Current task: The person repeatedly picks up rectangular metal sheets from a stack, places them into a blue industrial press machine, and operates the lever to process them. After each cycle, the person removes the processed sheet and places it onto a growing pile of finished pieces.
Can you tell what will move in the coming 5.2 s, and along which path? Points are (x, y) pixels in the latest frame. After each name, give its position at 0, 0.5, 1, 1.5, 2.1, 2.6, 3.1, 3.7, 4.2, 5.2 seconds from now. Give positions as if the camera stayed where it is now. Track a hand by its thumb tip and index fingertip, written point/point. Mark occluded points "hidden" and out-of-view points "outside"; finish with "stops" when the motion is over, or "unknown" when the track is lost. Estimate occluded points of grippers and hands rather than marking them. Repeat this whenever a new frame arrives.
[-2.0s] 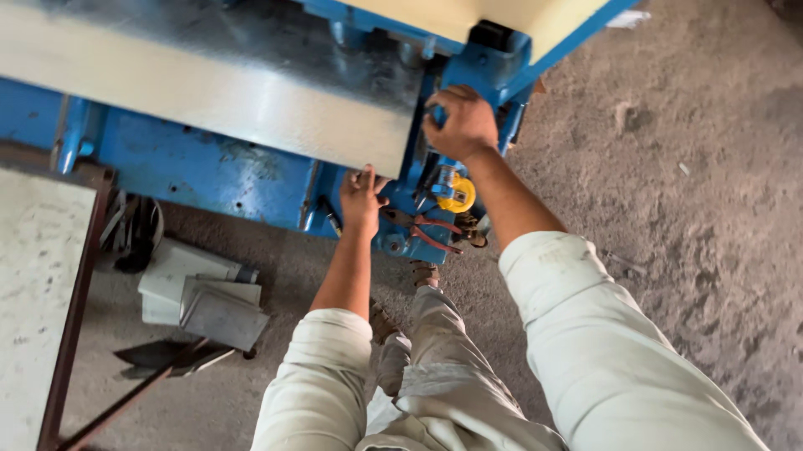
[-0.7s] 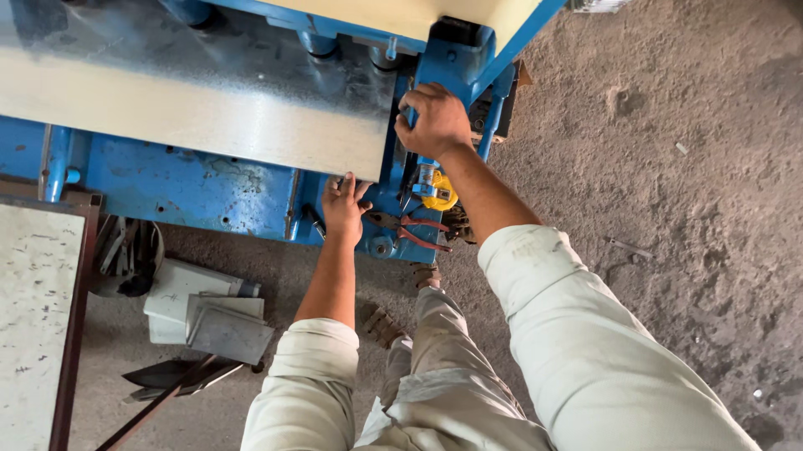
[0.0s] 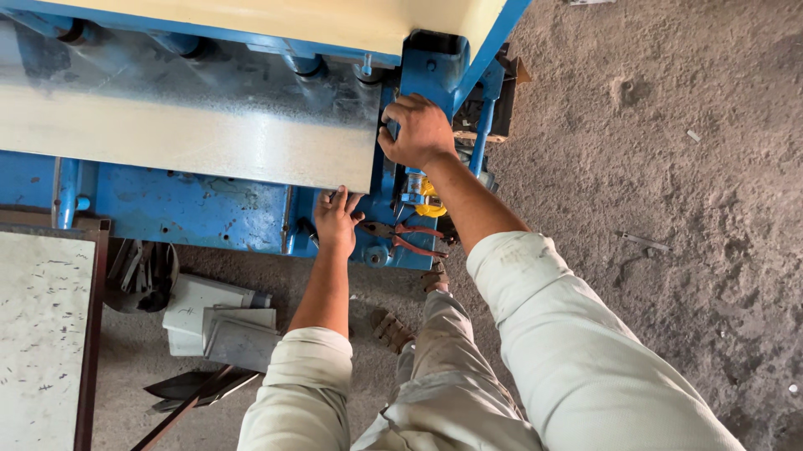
plain galvanized metal sheet: (188, 110) (151, 129) (52, 252) outside outside outside outside outside outside outside
left hand: (342, 186)/(342, 185) (339, 195)/(338, 196) (318, 296)/(318, 291) outside outside outside outside outside outside outside
right hand: (387, 132)/(391, 124) (376, 138)/(383, 131) (362, 134)/(370, 125) (227, 297)/(229, 305) outside outside outside outside outside outside

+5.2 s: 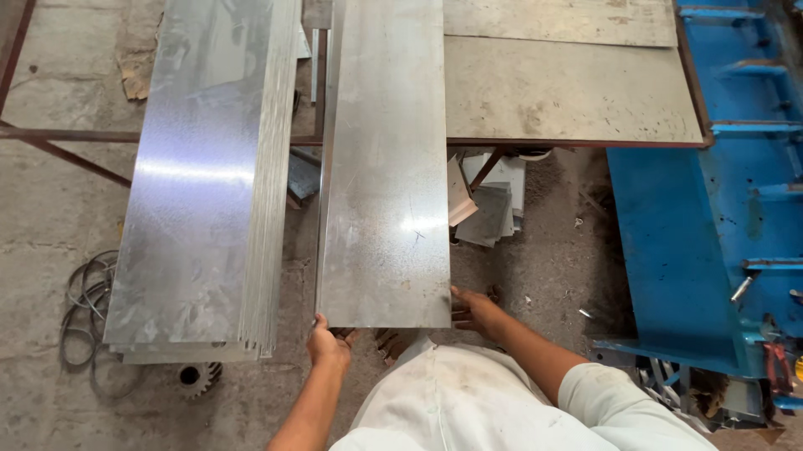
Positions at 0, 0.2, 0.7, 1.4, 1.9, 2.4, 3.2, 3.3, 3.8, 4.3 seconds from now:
metal sheet with pen mark: (389, 157) (422, 155) (617, 158) outside outside outside outside outside outside outside
left hand: (318, 314)/(332, 313) (344, 312)/(357, 306) (498, 280)/(496, 290) (770, 261)/(768, 271) (780, 270)/(772, 281) outside/(783, 272) (799, 257)/(770, 269) outside/(779, 266) outside/(786, 276) (787, 269)/(778, 274)
right hand: (454, 289)/(449, 295) (467, 291)/(462, 294) (648, 305)/(644, 309) outside outside outside outside outside outside outside

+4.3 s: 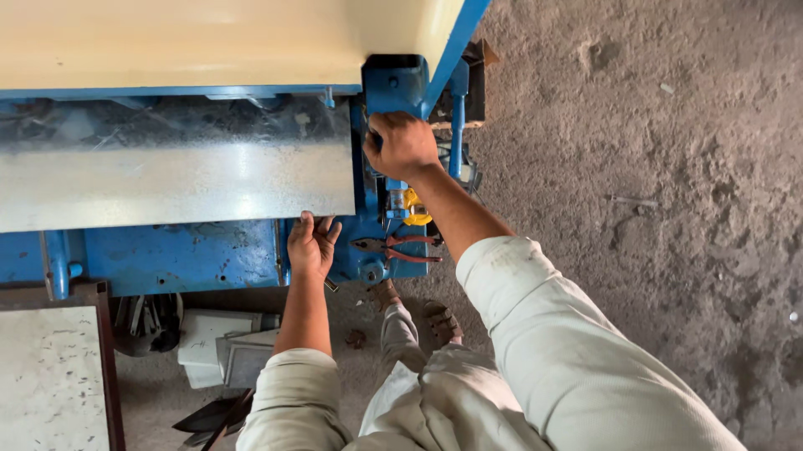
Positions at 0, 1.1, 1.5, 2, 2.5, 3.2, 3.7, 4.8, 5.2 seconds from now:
metal sheet with pen mark: (178, 165) (83, 184) (97, 178) (106, 174) (141, 163) (127, 171) (71, 232) outside outside
left hand: (303, 212)/(310, 212) (321, 216)/(326, 211) (317, 216)/(324, 207) (320, 217)/(328, 213) (314, 216)/(318, 208) (316, 219)/(320, 212) (310, 234)/(315, 244) outside outside
right hand: (371, 135)/(379, 132) (382, 126)/(392, 125) (383, 123)/(394, 122) (386, 123)/(395, 123) (378, 124)/(388, 122) (376, 126)/(385, 126) (362, 126)/(376, 123) outside outside

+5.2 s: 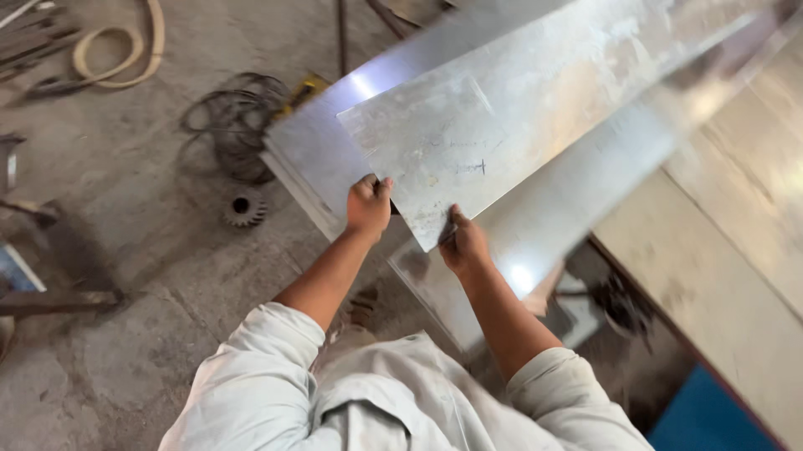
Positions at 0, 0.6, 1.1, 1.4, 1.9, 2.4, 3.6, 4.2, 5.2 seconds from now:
metal sheet with pen mark: (527, 106) (410, 55) (369, 87) (360, 86) (376, 81) (376, 81) (376, 81) (376, 81) hidden
metal sheet stamped AM/NS INDIA: (590, 207) (590, 207) (590, 207) (590, 207) (590, 207) (519, 164) (665, 279) outside outside
left hand: (388, 182)/(380, 201) (288, 114)/(269, 105) (313, 98)/(283, 69) (307, 108)/(282, 79) (399, 232)/(390, 229) (391, 235)/(385, 237) (491, 312)/(483, 310) (569, 417)/(567, 413) outside
right hand: (456, 206)/(444, 206) (418, 245)/(417, 250) (434, 260)/(433, 262) (447, 267)/(445, 269) (452, 276)/(452, 277) (438, 264)/(438, 272) (591, 384)/(586, 384) outside outside

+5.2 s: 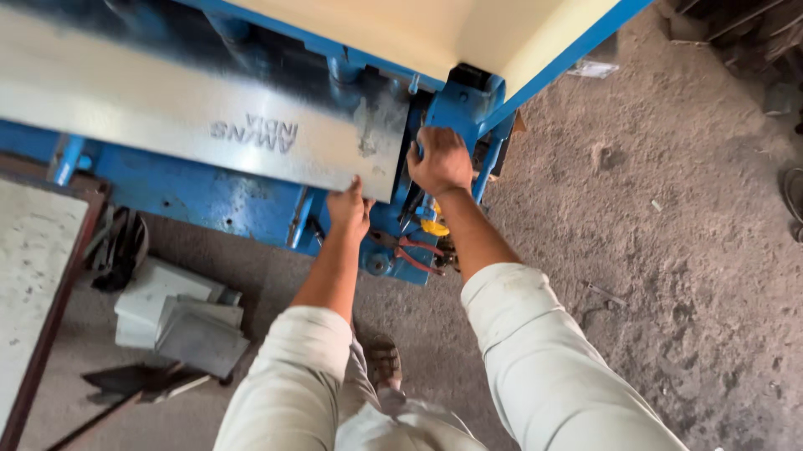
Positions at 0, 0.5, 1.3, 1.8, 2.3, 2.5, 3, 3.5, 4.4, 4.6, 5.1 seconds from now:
metal sheet stamped AM/NS INDIA: (207, 100) (260, 84) (255, 82) (222, 73) (180, 51) (174, 50) (173, 62) (185, 62) (198, 70) (199, 71) (180, 74)
left hand: (358, 172)/(357, 169) (366, 160)/(367, 161) (359, 168)/(356, 173) (357, 177)/(358, 178) (359, 180)/(357, 187) (357, 183)/(356, 189) (361, 188)/(361, 188) (369, 190)/(367, 192) (364, 186)/(360, 187) stops
right hand: (412, 141)/(423, 132) (424, 147)/(438, 146) (426, 140)/(442, 147) (429, 136)/(447, 143) (435, 127)/(449, 137) (432, 124)/(447, 132) (435, 122)/(449, 130) (447, 123)/(461, 132) (445, 122)/(459, 130) (444, 121)/(459, 129) (437, 124)/(453, 132)

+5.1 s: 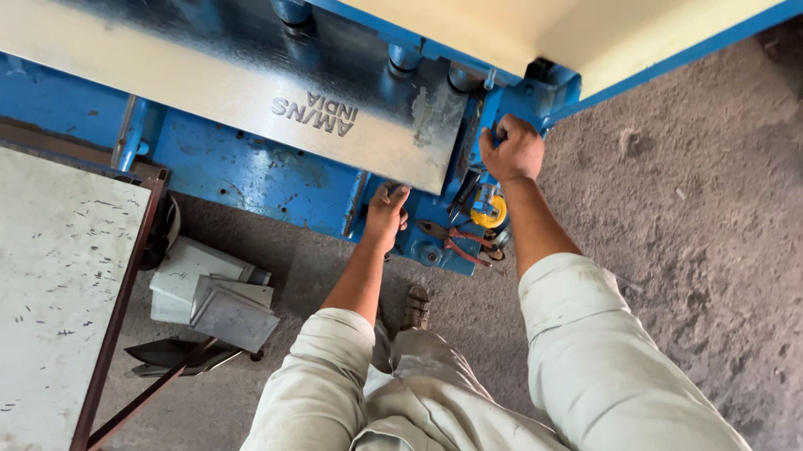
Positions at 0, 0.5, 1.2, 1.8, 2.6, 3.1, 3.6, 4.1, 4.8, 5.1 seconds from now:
metal sheet stamped AM/NS INDIA: (238, 78) (217, 116) (32, 401) outside outside outside outside stops
left hand: (407, 186)/(401, 190) (370, 218)/(362, 219) outside outside outside outside outside outside outside outside
right hand: (485, 129)/(501, 138) (475, 110)/(495, 121) (272, 328)/(277, 335) outside outside outside outside outside outside outside

